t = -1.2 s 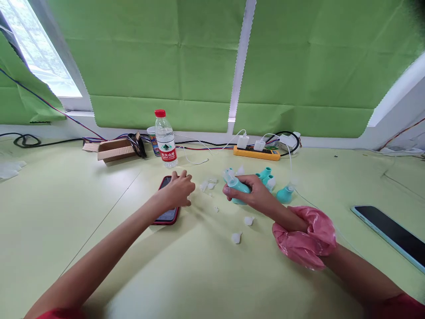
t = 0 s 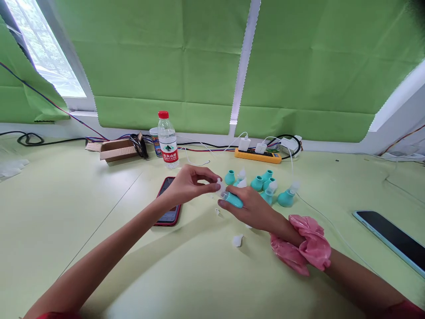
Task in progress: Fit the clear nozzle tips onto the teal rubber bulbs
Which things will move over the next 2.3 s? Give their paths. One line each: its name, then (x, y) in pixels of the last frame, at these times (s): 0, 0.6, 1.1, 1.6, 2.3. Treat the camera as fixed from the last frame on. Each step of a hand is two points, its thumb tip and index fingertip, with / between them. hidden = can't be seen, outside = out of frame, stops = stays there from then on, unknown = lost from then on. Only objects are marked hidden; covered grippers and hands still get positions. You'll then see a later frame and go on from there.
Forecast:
teal rubber bulb with clear collar: (233, 199) (239, 198) (239, 203) (244, 198) (203, 172)
left hand: (221, 187)/(222, 181) (219, 188)/(221, 181) (217, 198)/(223, 192) (222, 195)/(226, 188) (205, 163)/(202, 163)
right hand: (221, 201)/(226, 203) (226, 198)/(231, 194) (229, 203)/(232, 197) (227, 203)/(229, 204) (245, 188)/(244, 182)

